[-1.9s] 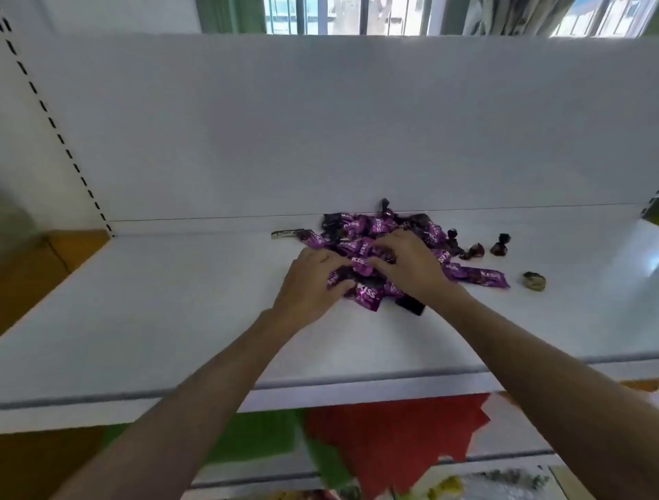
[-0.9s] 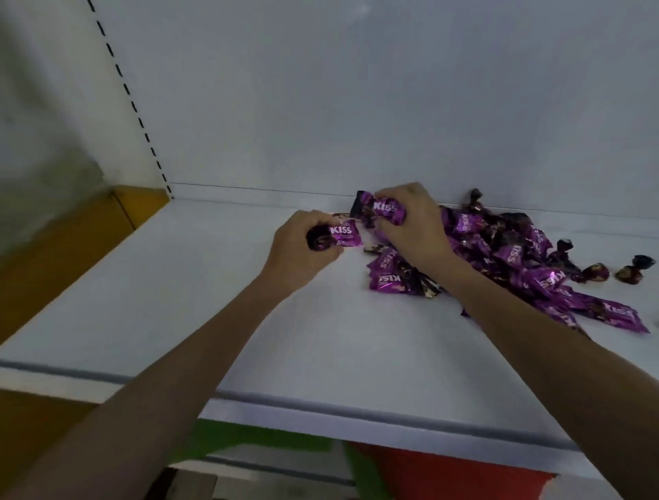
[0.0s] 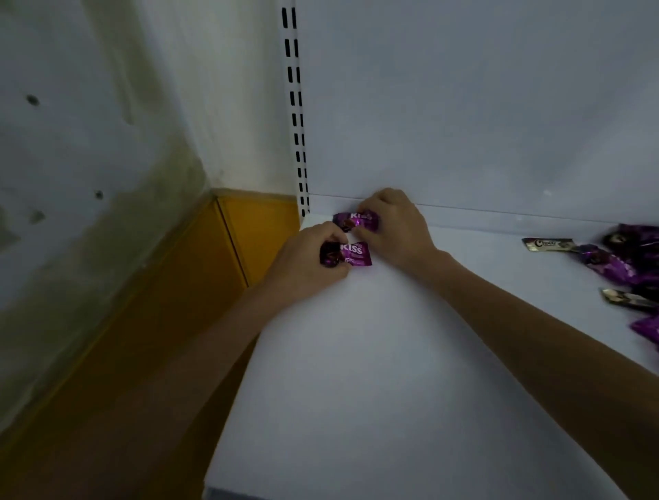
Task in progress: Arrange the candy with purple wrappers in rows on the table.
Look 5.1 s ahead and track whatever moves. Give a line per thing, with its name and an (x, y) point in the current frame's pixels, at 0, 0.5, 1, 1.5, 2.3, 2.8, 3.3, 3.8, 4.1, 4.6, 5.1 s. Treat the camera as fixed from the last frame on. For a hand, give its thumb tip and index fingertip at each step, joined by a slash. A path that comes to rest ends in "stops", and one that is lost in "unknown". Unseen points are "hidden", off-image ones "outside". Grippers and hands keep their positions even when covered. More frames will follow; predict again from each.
purple KISS candy: (346, 254) (350, 254) (419, 229) (404, 225) stops
purple KISS candy: hidden hidden hidden hidden hidden outside outside outside (591, 297) (397, 290) (361, 252)
purple KISS candy: hidden hidden hidden hidden hidden outside outside outside (629, 231) (452, 240) (412, 252)
left hand: (347, 265)/(346, 243) (358, 268)/(356, 242) (372, 271)/(378, 252) (373, 275)/(377, 256) outside outside outside outside (610, 297)/(606, 280) (423, 278)/(399, 244) (364, 259)/(361, 230)
right hand: (359, 224)/(360, 210) (359, 259)/(355, 245) (419, 239)/(424, 230) (404, 229)/(402, 216) outside outside outside outside (652, 259)/(645, 224) (463, 252)/(451, 232) (423, 260)/(411, 245)

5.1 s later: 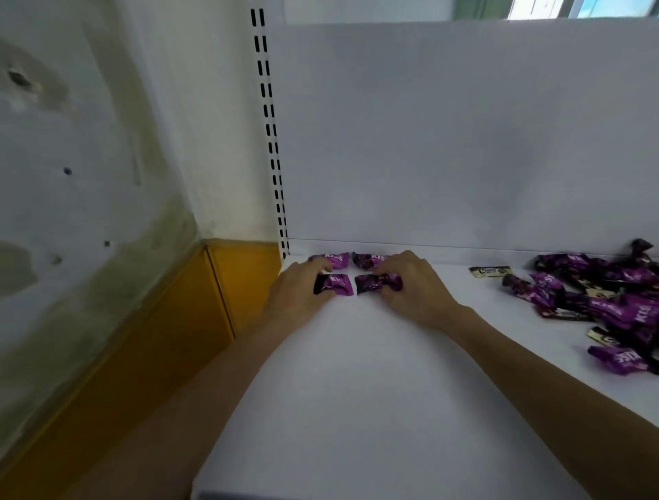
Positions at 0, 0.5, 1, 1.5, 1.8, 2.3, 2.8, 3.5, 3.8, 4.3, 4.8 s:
purple KISS candy: hidden hidden hidden hidden hidden outside (650, 321) (623, 312) (478, 315) (327, 320) (330, 302)
purple KISS candy: hidden hidden hidden hidden hidden hidden outside outside (518, 290) (389, 312) (381, 301)
left hand: (336, 289)/(333, 265) (333, 279)/(333, 256) (327, 274)/(328, 256) (351, 266)/(352, 246) (468, 272)/(471, 252) outside (617, 328)/(601, 304) (575, 311)/(564, 272) (453, 314)/(440, 283) (329, 321)/(323, 299) (336, 300)/(332, 278)
right hand: (386, 287)/(375, 276) (385, 286)/(376, 273) (383, 283)/(377, 268) (408, 264)/(405, 241) (542, 260)/(538, 229) outside outside (635, 285)/(631, 240) (491, 297)/(479, 278) (389, 312)/(383, 296) (386, 304)/(379, 287)

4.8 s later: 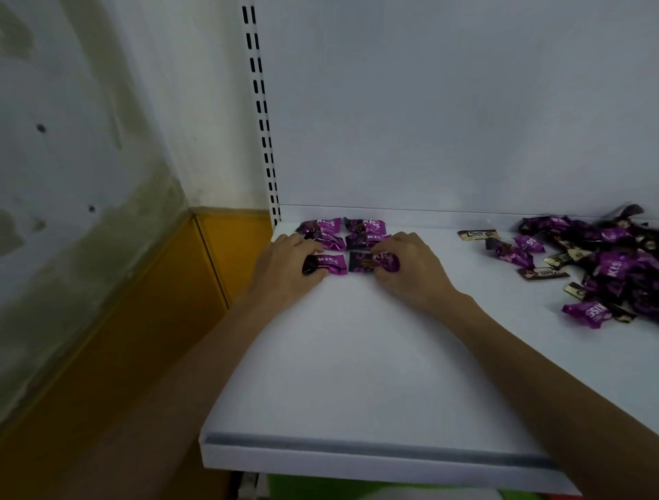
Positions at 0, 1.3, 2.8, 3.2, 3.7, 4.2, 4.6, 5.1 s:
purple KISS candy: hidden hidden outside outside outside (569, 324) (316, 316) (294, 293)
purple KISS candy: hidden hidden hidden (634, 269) (612, 247) (423, 240) (367, 262) (376, 281)
left hand: (330, 263)/(325, 242) (315, 263)/(318, 244) (632, 280)/(623, 252) (651, 282)/(644, 248) (618, 286)/(615, 252) (408, 305)/(397, 273) (308, 297)/(299, 274) (317, 282)/(319, 268)
right hand: (378, 266)/(371, 250) (378, 263)/(373, 252) outside outside outside (459, 261)/(450, 241) (367, 277)/(363, 254) (375, 295)/(368, 272)

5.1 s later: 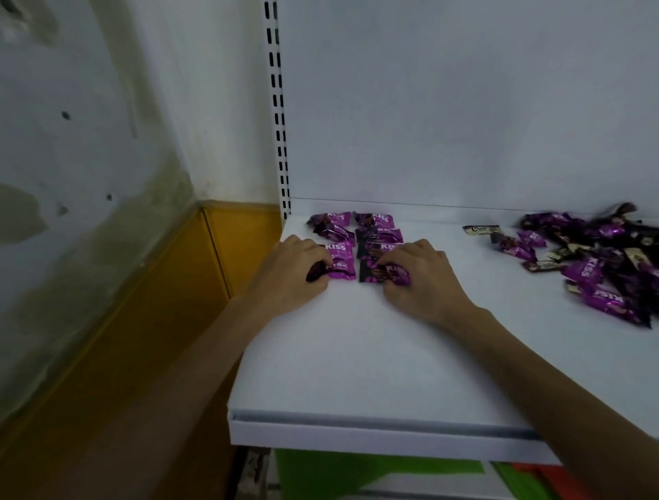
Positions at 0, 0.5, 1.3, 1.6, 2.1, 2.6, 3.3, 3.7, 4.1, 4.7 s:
left hand: (332, 272)/(333, 258) (354, 258)/(347, 218) (352, 255)/(335, 230) (351, 245)/(336, 224) (340, 249)/(328, 224) (346, 253)/(335, 228) (339, 254)/(335, 226) (412, 254)/(409, 216) (633, 291)/(626, 254) outside/(649, 266)
right hand: (388, 284)/(380, 263) (389, 270)/(380, 253) (384, 255)/(377, 243) (391, 256)/(384, 243) (398, 263)/(390, 248) (390, 275)/(384, 261) (389, 237)/(397, 260) (449, 226)/(443, 212) outside outside

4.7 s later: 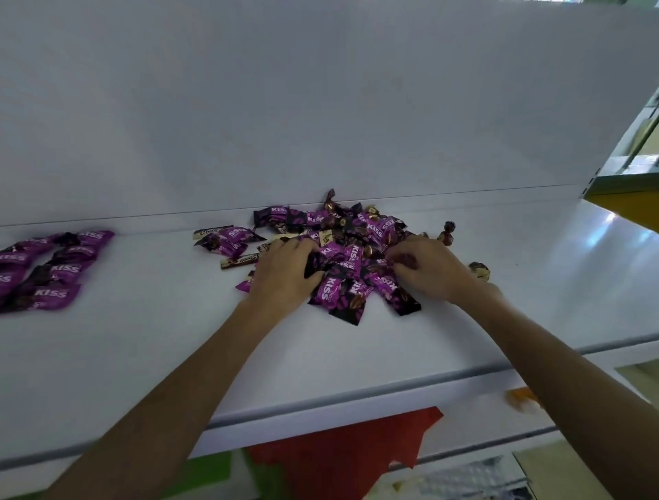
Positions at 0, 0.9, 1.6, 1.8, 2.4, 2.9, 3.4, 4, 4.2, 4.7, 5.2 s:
purple KISS candy: (321, 258) (254, 248) outside outside outside outside outside outside stops
purple KISS candy: (403, 259) (347, 216) (87, 277) (53, 303) (30, 319) (5, 323) outside (13, 320) stops
purple KISS candy: hidden hidden hidden hidden hidden hidden hidden hidden (251, 290) (299, 287) (289, 293)
purple KISS candy: hidden hidden hidden hidden hidden hidden hidden hidden hidden (393, 282) (374, 259)
left hand: (325, 269)/(317, 246) (255, 267)/(247, 237) outside outside outside outside outside (63, 317)/(87, 283) (178, 302)/(193, 273) (307, 292)/(311, 263) (302, 304)/(298, 281)
right hand: (394, 264)/(384, 257) (335, 221)/(346, 205) (58, 286)/(73, 268) (19, 313)/(39, 291) outside/(8, 309) outside outside (173, 273)/(176, 242) (270, 273)/(270, 244) (395, 291)/(383, 271) (374, 271)/(377, 251)

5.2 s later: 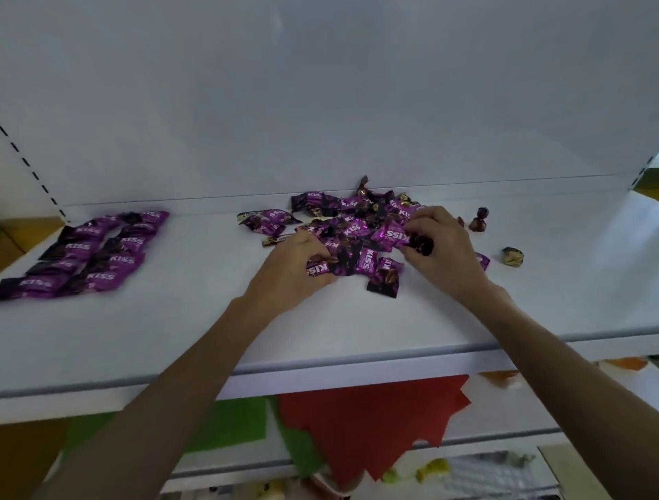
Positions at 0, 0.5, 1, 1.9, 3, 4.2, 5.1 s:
purple KISS candy: (322, 267) (148, 276) (4, 322) outside (1, 314) (3, 306) hidden
purple KISS candy: (403, 238) (239, 250) (118, 298) (113, 314) (116, 301) (82, 307) (82, 307)
purple KISS candy: hidden hidden hidden hidden hidden (299, 239) (367, 235)
left hand: (334, 277)/(330, 256) (152, 276)/(165, 246) (2, 327)/outside outside/(1, 305) outside/(12, 284) (309, 257)/(298, 217) (377, 237)/(374, 216)
right hand: (403, 250)/(406, 231) (225, 264)/(224, 245) (69, 314)/(72, 291) (77, 320)/(70, 312) (65, 312)/(73, 294) (337, 261)/(342, 222) (401, 219)/(400, 222)

